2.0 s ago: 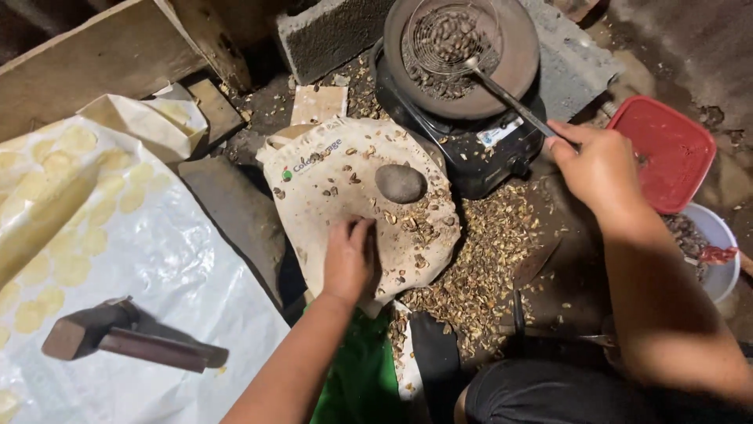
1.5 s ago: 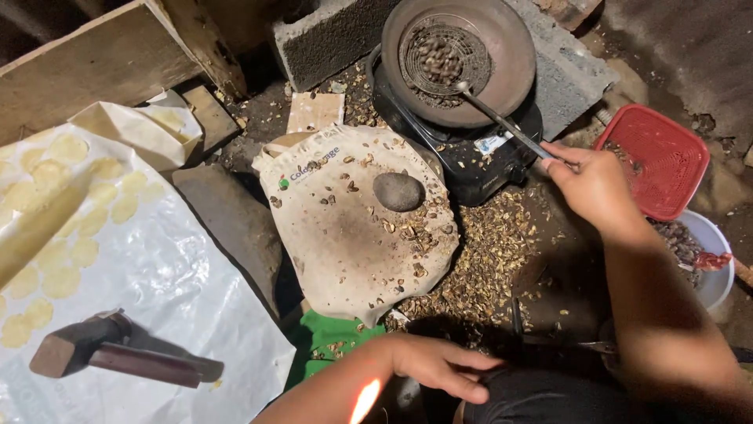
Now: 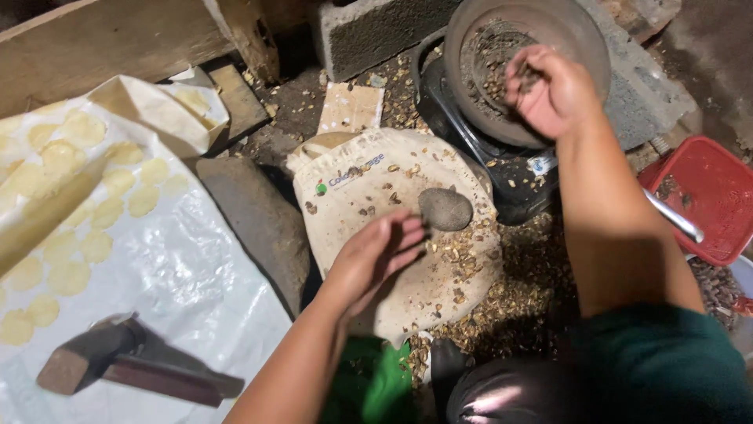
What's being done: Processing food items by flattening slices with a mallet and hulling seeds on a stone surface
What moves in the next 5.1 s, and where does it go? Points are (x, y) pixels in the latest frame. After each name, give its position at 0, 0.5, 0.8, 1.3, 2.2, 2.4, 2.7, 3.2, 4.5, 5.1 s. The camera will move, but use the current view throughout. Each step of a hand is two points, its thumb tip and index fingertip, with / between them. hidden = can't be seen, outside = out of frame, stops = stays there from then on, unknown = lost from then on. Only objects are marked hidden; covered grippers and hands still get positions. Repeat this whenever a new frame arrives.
round grey stone: (446, 208) (445, 196) (458, 224) (443, 211) (407, 215) (399, 208) (404, 200) (397, 204) (391, 204) (396, 218)
handful of brown roasted seeds: (528, 80) (373, 245) (378, 210) (396, 209) (379, 213) hidden hidden hidden hidden hidden
left hand: (386, 222)/(411, 212) (362, 226)/(373, 229) (382, 212)/(381, 205) (406, 217)/(395, 212) (387, 216)/(380, 213) (385, 222)/(378, 209) (366, 218)/(366, 207) (379, 223)/(372, 214) (363, 227)/(360, 215) (383, 221)/(377, 213)
right hand: (526, 65)/(516, 60) (430, 226)/(423, 185) (443, 242)/(443, 204) (436, 223)/(441, 194) (406, 228)/(403, 195) (398, 224)/(397, 192) (396, 212)/(398, 181) (396, 222)/(395, 191) (389, 216)/(388, 186) (398, 228)/(395, 197)

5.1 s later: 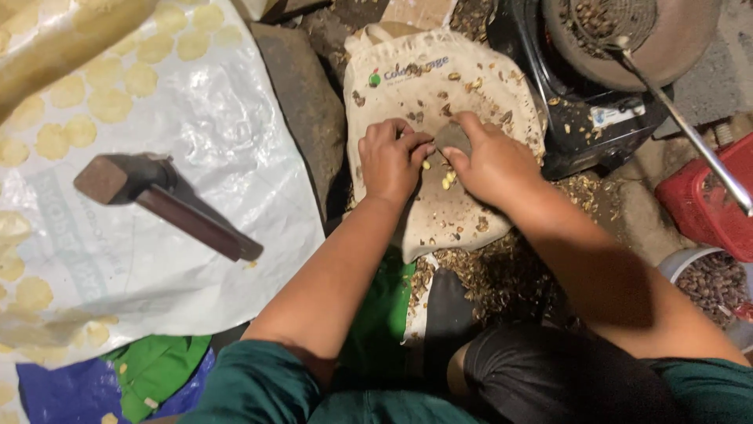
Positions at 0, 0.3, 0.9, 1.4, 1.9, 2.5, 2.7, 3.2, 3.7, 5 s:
round grey stone: (454, 140) (444, 126) (452, 137) (447, 127) (446, 145) (450, 126) (438, 149) (418, 124) (439, 128) (442, 208)
left hand: (432, 147)/(428, 137) (405, 148)/(410, 132) (428, 146)/(415, 139) (403, 143)/(403, 131) (413, 143)/(404, 141) (398, 149)/(410, 131) (404, 146)/(402, 114) (405, 159)/(392, 121) (416, 159)/(406, 122) (412, 211)/(406, 202)
right hand: (452, 151)/(456, 120) (438, 147)/(445, 115) (446, 155)/(452, 122) (442, 138)/(450, 109) (441, 158)/(445, 128) (447, 143)/(452, 113) (434, 162)/(436, 129) (423, 143)/(422, 106) (431, 132)/(442, 109) (440, 212)/(451, 190)

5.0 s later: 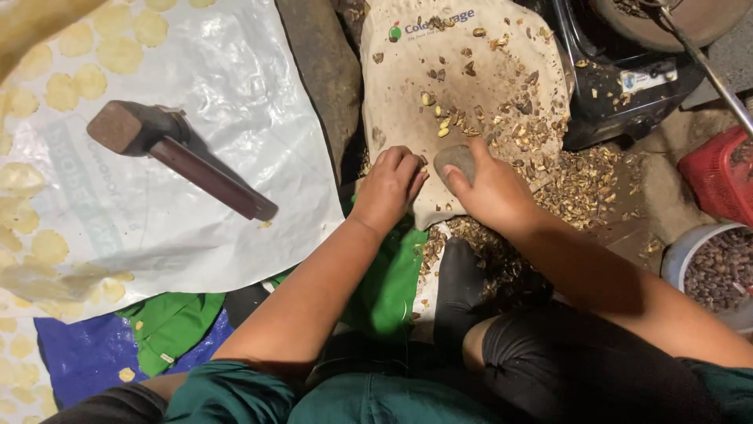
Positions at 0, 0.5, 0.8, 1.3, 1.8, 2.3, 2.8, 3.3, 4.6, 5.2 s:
round grey stone: (455, 165) (425, 149) (424, 152) (507, 83) (524, 93) stops
handful of pale yellow kernels: (439, 114) (439, 114) (439, 114) (439, 114) (439, 114) (467, 126) (461, 116) (483, 126) (451, 148) (413, 154)
left hand: (424, 173)/(416, 164) (379, 146)/(382, 149) (390, 163)/(397, 165) (411, 177)/(420, 163) (422, 161)/(418, 161) (426, 157)/(417, 163) (417, 125)/(419, 129) (427, 114)/(423, 102) (407, 138)/(427, 146) (389, 137)/(409, 132)
right hand: (453, 173)/(464, 151) (429, 158)/(418, 131) (424, 163)/(416, 139) (487, 108)/(489, 74) (468, 153)/(465, 149) (450, 148)/(455, 142) (449, 132)/(446, 125) (465, 152)/(461, 146) (449, 130)/(440, 133) (451, 145)/(449, 141)

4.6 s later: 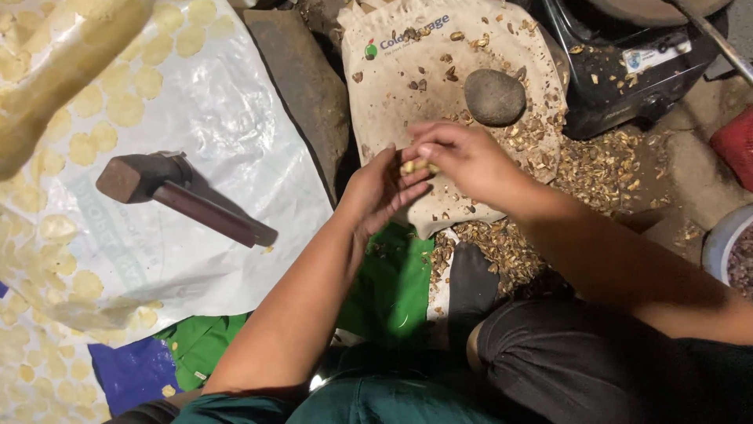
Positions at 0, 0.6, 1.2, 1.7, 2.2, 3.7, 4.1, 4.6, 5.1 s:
mallet with dark brown handle: (171, 194) (171, 194) (171, 194) (171, 194) (171, 194) (33, 137) (204, 103) (5, 133) (172, 109)
handful of pale yellow kernels: (414, 166) (386, 171) (407, 181) (341, 163) (378, 171) (212, 130) (177, 143) (205, 139) (192, 143)
left hand: (391, 148)/(415, 152) (373, 149)/(394, 140) (403, 159)/(417, 156) (334, 134)/(346, 134) (373, 147)/(390, 142) (246, 120)/(235, 118) (212, 134)/(203, 128) (235, 130)/(224, 130) (209, 146)/(187, 143)
right hand: (426, 139)/(419, 142) (437, 149)/(435, 145) (415, 169)/(415, 170) (462, 139)/(464, 136) (429, 161)/(425, 146) (170, 114)/(196, 109) (242, 116)/(283, 91) (128, 112)/(159, 109) (211, 110)/(253, 84)

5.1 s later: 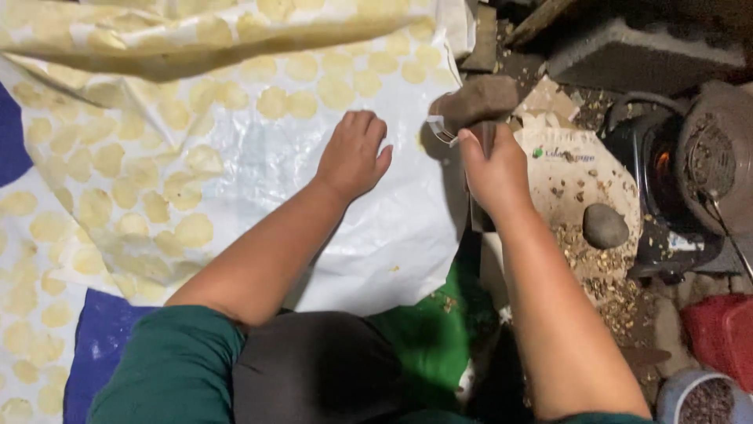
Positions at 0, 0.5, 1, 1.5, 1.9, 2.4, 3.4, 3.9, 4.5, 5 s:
mallet with dark brown handle: (479, 124) (478, 112) (446, 130) (481, 89) (466, 74) (597, 5) (578, 43) (450, 87) (434, 82) (396, 115)
handful of pale yellow kernels: (399, 136) (388, 132) (376, 128) (371, 120) (367, 113) (378, 112) (400, 110) hidden hidden hidden
left hand: (393, 142)/(381, 129) (379, 136)/(374, 129) (381, 129)/(382, 125) (393, 118)/(387, 111) (373, 119)/(370, 114) (389, 125)/(389, 120) (402, 107)/(399, 104) (370, 123)/(365, 116) (383, 117)/(377, 112) (349, 139)/(344, 131)
right hand: (454, 130)/(478, 131) (450, 133)/(478, 135) (434, 139)/(463, 134) (458, 102)/(467, 106) (444, 97)/(470, 101) (562, 10)/(573, 32) (535, 56)/(537, 43) (435, 100)/(465, 96) (418, 100)/(443, 110) (392, 130)/(417, 128)

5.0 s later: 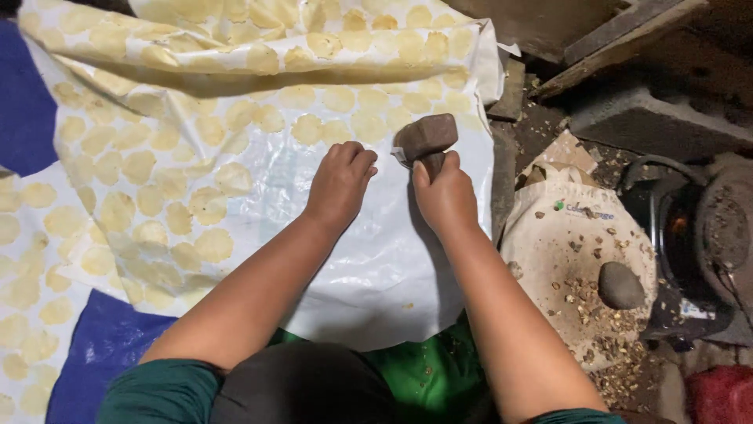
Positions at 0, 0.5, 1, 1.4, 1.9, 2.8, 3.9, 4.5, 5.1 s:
mallet with dark brown handle: (429, 150) (613, 75) (458, 130) (436, 139) (423, 137) (442, 99) (392, 121) (395, 95) (388, 137)
handful of pale yellow kernels: hidden (400, 140) (376, 148) (359, 153) (370, 147) (356, 141) hidden hidden hidden
left hand: (378, 164)/(374, 156) (401, 144)/(398, 141) (361, 169)/(361, 158) (367, 155)/(360, 150) (375, 151)/(368, 145) (357, 148)/(359, 122) (337, 145)/(339, 126) stops
right hand: (420, 162)/(443, 163) (566, 89)/(563, 114) (438, 142)/(462, 144) (425, 154)/(446, 158) (428, 152)/(450, 147) (423, 124)/(448, 134) (383, 143)/(410, 139) (386, 114)/(411, 116) (380, 162)/(405, 160)

